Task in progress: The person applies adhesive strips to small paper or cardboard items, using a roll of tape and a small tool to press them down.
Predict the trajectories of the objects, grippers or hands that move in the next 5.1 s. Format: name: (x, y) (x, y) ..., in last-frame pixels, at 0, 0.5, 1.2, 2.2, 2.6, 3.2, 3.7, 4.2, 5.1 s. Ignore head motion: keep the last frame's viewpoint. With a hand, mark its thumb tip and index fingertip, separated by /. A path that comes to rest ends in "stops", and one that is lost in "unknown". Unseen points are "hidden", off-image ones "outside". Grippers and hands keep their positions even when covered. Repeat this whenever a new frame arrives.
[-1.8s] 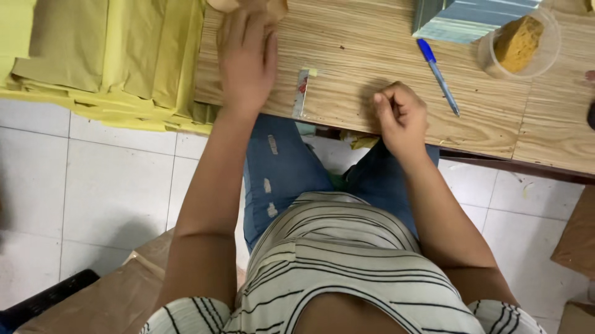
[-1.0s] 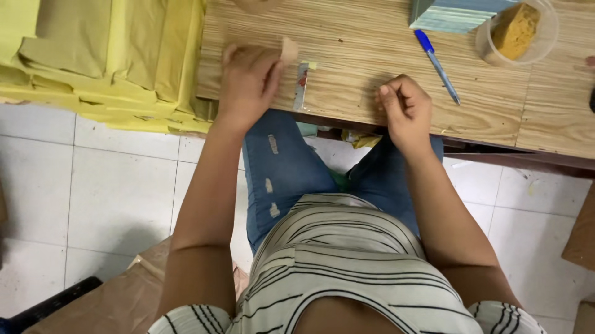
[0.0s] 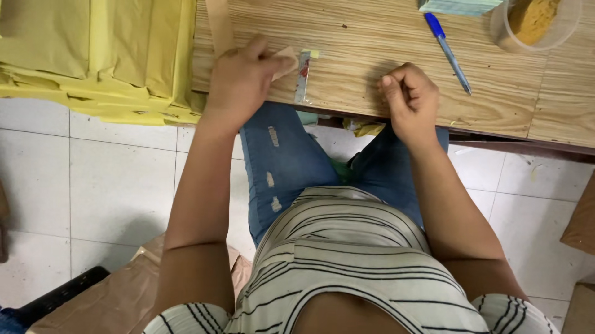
long brown paper tape unwinding from a roll: (223, 42) (223, 45) (224, 57) (222, 55) (222, 54) (214, 38) (213, 49) (204, 38) (228, 33)
left hand: (273, 65)/(287, 68) (297, 70)/(300, 70) (296, 99)/(312, 85) (303, 93)/(302, 71) (302, 94)/(303, 72) (297, 80)/(307, 67) (288, 84)/(300, 70) (290, 85)/(296, 73) (290, 85)/(290, 66)
right hand: (383, 73)/(381, 90) (380, 74)/(379, 89) (325, 93)/(322, 78) (337, 104)/(346, 73) (340, 106)/(349, 75) (341, 96)/(358, 71) (350, 101)/(362, 80) (317, 106)/(311, 97) (339, 103)/(345, 78)

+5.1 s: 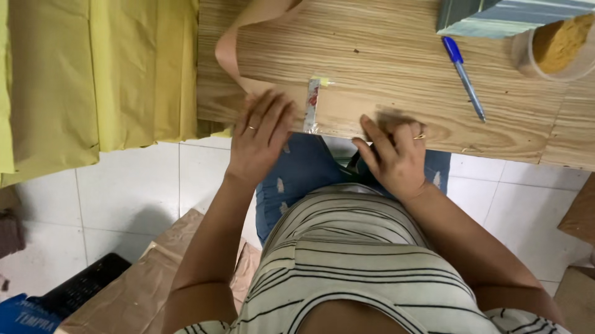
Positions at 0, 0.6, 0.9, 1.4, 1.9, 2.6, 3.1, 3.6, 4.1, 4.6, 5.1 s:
long brown paper tape unwinding from a roll: (232, 70) (216, 73) (214, 73) (214, 73) (220, 73) (223, 75) (221, 74) (219, 71) (227, 71) (225, 66) (229, 68)
narrow curved brown tape piece: hidden hidden hidden (339, 105) (384, 48) stops
wide curled brown tape piece: hidden hidden hidden hidden hidden hidden hidden (305, 135) (411, 17) stops
left hand: (299, 122)/(299, 102) (298, 117)/(314, 101) (298, 115)/(314, 101) (298, 119)/(311, 104) (314, 127)/(329, 112) (306, 118)/(314, 103) (304, 117)/(313, 103) (301, 122)/(308, 107) (324, 129)/(333, 112) (308, 120)/(310, 99) (306, 118)/(317, 99)
right hand: (348, 136)/(355, 113) (354, 136)/(361, 114) (353, 134)/(363, 113) (334, 120)/(336, 119) (348, 100)/(362, 74) (345, 134)/(350, 107) (347, 133)/(357, 106) (319, 153)/(321, 146) (338, 131)/(343, 96) (348, 135)/(349, 113) (349, 135)/(359, 110)

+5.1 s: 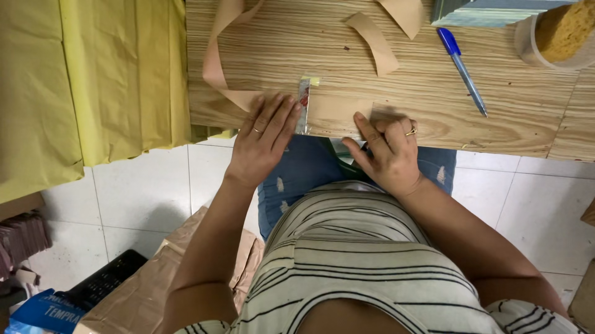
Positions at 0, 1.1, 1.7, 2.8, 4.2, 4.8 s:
long brown paper tape unwinding from a roll: (215, 74) (209, 77) (227, 84) (210, 76) stops
arched brown tape piece: hidden hidden hidden hidden (329, 109) (369, 21)
right hand: (342, 135)/(349, 110) (302, 149)/(306, 146) (310, 142)/(310, 115) (354, 129)/(350, 114) (338, 114)/(355, 96) (357, 88)/(379, 56)

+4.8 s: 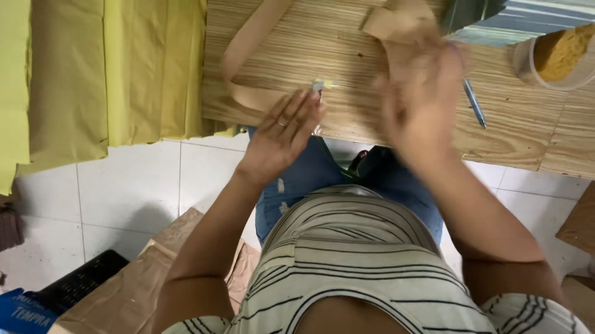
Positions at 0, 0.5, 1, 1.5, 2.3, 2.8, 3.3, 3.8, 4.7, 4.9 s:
long brown paper tape unwinding from a roll: (232, 67) (261, 58) (279, 69) (282, 66) (279, 70) (287, 65) (294, 63) (295, 37) (261, 41) (250, 71)
curled brown tape piece: hidden hidden hidden hidden (340, 110) (418, 7) hidden hidden hidden hidden
left hand: (313, 124)/(329, 102) (303, 118)/(308, 95) (303, 120)/(320, 102) (304, 120)/(318, 103) (304, 122)/(316, 105) (321, 129)/(334, 114) outside unknown
right hand: (370, 92)/(394, 62) (351, 138)/(354, 113) (358, 137)/(368, 111) (359, 137)/(369, 112) (329, 132)/(340, 120) (362, 113)/(374, 89) (330, 138)/(323, 120) (333, 139)/(330, 125) (337, 137)/(332, 121) (349, 135)/(343, 120)

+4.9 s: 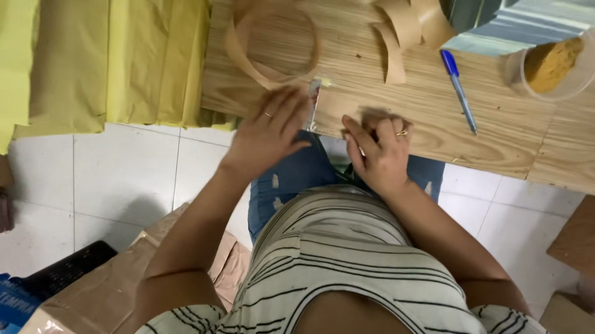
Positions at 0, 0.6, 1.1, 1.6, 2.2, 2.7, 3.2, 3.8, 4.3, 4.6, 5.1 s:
long brown paper tape unwinding from a roll: (251, 65) (238, 62) (237, 59) (234, 62) (234, 88) (238, 71) (244, 66) (237, 79) (243, 76) (238, 84) (239, 85)
brown tape piece: hidden hidden hidden hidden hidden hidden (350, 96) (427, 21) (427, 29) stops
left hand: (317, 140)/(313, 105) (303, 119)/(305, 97) (304, 118)/(310, 98) (300, 113)/(310, 100) (319, 146)/(308, 121) (322, 135)/(306, 121) (322, 164)/(307, 113) (327, 149)/(309, 110) (320, 144)/(299, 108) (318, 141)/(306, 113) (312, 137)/(306, 112)
right hand: (344, 132)/(338, 117) (361, 130)/(354, 118) (365, 131)/(359, 118) (365, 130)/(359, 120) (360, 151)/(357, 143) (369, 126)/(376, 124) (366, 106)/(377, 96) (408, 61)/(411, 42) (335, 143)/(340, 123) (339, 146)/(350, 127) (340, 146)/(357, 127)

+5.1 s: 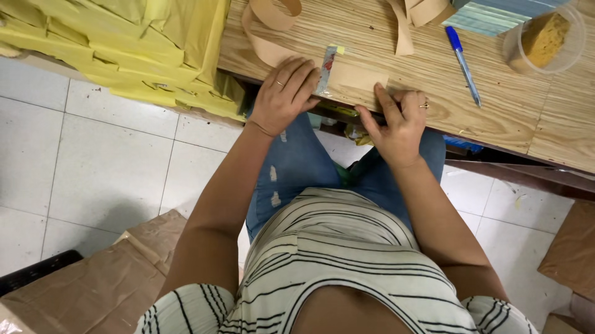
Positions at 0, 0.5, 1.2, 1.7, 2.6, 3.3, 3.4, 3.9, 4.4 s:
long brown paper tape unwinding from a roll: (262, 32) (264, 29) (261, 11) (272, 10) (262, 13) outside outside (266, 3) (264, 12)
brown tape piece: hidden (355, 76) outside outside outside outside outside outside hidden
left hand: (327, 93)/(323, 66) (329, 99)/(326, 68) (329, 107)/(321, 70) (334, 107)/(320, 67) (334, 112)/(322, 64) (336, 82)/(326, 47) (337, 86)/(326, 53) (342, 101)/(328, 54) (340, 52)/(320, 60)
right hand: (354, 103)/(372, 80) (365, 84)/(382, 70) (391, 23)/outside (345, 96)/(347, 84) (362, 89)/(366, 94) (365, 84)/(365, 91) (368, 91)/(369, 97) (369, 87)/(370, 91) (396, 61)/(400, 55)

